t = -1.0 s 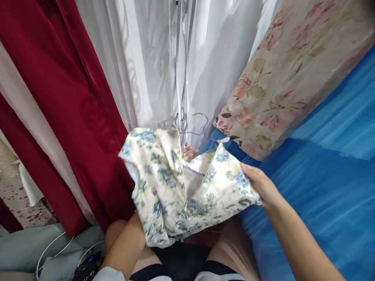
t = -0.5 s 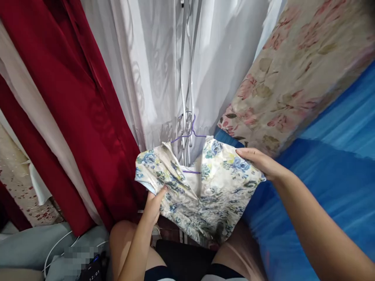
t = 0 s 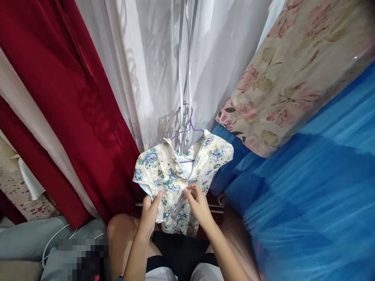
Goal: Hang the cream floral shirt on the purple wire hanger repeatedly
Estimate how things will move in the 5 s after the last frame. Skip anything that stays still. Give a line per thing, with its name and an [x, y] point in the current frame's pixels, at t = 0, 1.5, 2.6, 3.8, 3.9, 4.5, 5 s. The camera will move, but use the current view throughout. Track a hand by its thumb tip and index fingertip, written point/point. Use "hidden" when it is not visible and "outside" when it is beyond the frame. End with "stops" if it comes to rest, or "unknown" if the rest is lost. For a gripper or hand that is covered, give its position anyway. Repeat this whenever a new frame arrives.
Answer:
cream floral shirt: [179, 183] [186, 175] [199, 180] [214, 189] [210, 180] [188, 165] [190, 167]
right hand: [186, 191]/[186, 192] [194, 141]/[194, 151] [199, 183]/[201, 192] [249, 147]/[248, 151] [239, 135]/[235, 138] [219, 140]/[215, 139] [219, 139]/[217, 139]

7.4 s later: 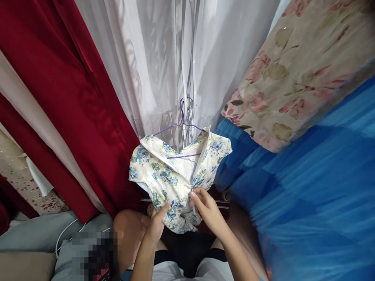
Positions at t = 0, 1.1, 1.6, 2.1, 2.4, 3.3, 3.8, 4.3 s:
cream floral shirt: [179, 181] [184, 175] [182, 173] [183, 174] [183, 175] [181, 175] [179, 162] [197, 193]
left hand: [165, 201]/[165, 189] [191, 202]/[194, 202] [188, 203]/[191, 205] [188, 204]/[192, 206] [188, 203]/[191, 205] [179, 151]/[182, 144] [126, 142]/[130, 142] [186, 172]/[187, 173]
right hand: [192, 194]/[192, 198] [193, 198]/[193, 206] [192, 197]/[193, 204] [193, 196]/[194, 204] [191, 198]/[193, 205] [185, 148]/[188, 154] [180, 179]/[186, 186] [195, 198]/[196, 194]

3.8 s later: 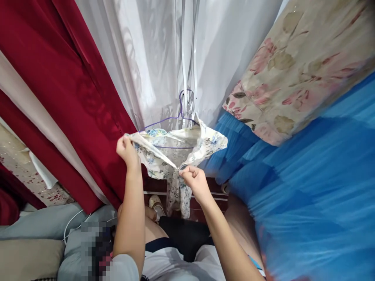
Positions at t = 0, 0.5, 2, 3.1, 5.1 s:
cream floral shirt: [179, 156] [197, 186] [181, 160] [142, 223] [204, 168]
purple wire hanger: [182, 125] [182, 125] [182, 125] [159, 178] [193, 125]
left hand: [126, 136]/[130, 137] [186, 165]/[187, 167] [146, 122]/[151, 118] [195, 158]/[196, 173] [171, 192]/[171, 185]
right hand: [180, 173]/[185, 179] [195, 191]/[195, 186] [208, 132]/[205, 132] [200, 180]/[192, 179] [243, 177]/[251, 169]

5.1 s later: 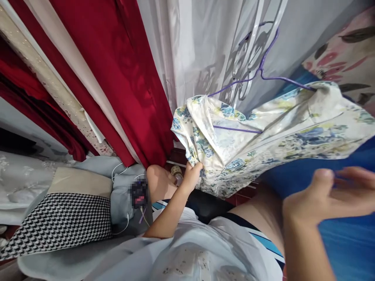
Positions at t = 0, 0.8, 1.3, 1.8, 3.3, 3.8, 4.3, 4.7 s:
cream floral shirt: [249, 148] [246, 144] [256, 144] [245, 137] [247, 143] [269, 147] [272, 193] [226, 155]
left hand: [201, 165]/[201, 159] [204, 165]/[205, 160] [226, 172]/[228, 172] [232, 179]/[240, 174] unknown
right hand: [322, 168]/[341, 160] [218, 166]/[221, 171] [223, 168]/[224, 174] [266, 96]/[266, 100] [244, 153]/[245, 161] [252, 167]/[259, 154] [291, 175]/[285, 174] [268, 130]/[263, 123]

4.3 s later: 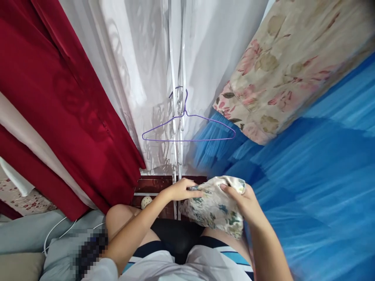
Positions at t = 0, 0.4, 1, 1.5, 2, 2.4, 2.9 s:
cream floral shirt: [216, 205] [180, 178] [170, 167] [171, 174] [163, 179] [176, 181] [196, 171]
left hand: [202, 193]/[195, 196] [145, 161]/[150, 161] [143, 133]/[144, 130] [146, 137]/[149, 131] [142, 138]/[150, 128] [159, 129]/[164, 128] [159, 134]/[164, 135]
right hand: [221, 186]/[219, 185] [201, 152]/[198, 147] [193, 150]/[195, 155] [196, 155]/[197, 158] [191, 155]/[194, 159] [204, 160]/[198, 150] [227, 133]/[236, 115]

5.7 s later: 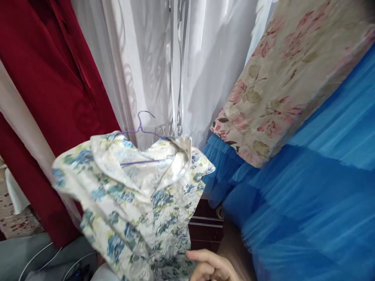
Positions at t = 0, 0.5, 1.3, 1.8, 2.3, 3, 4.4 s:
cream floral shirt: hidden hidden [166, 194] [173, 187] [174, 191] [170, 180] [206, 227]

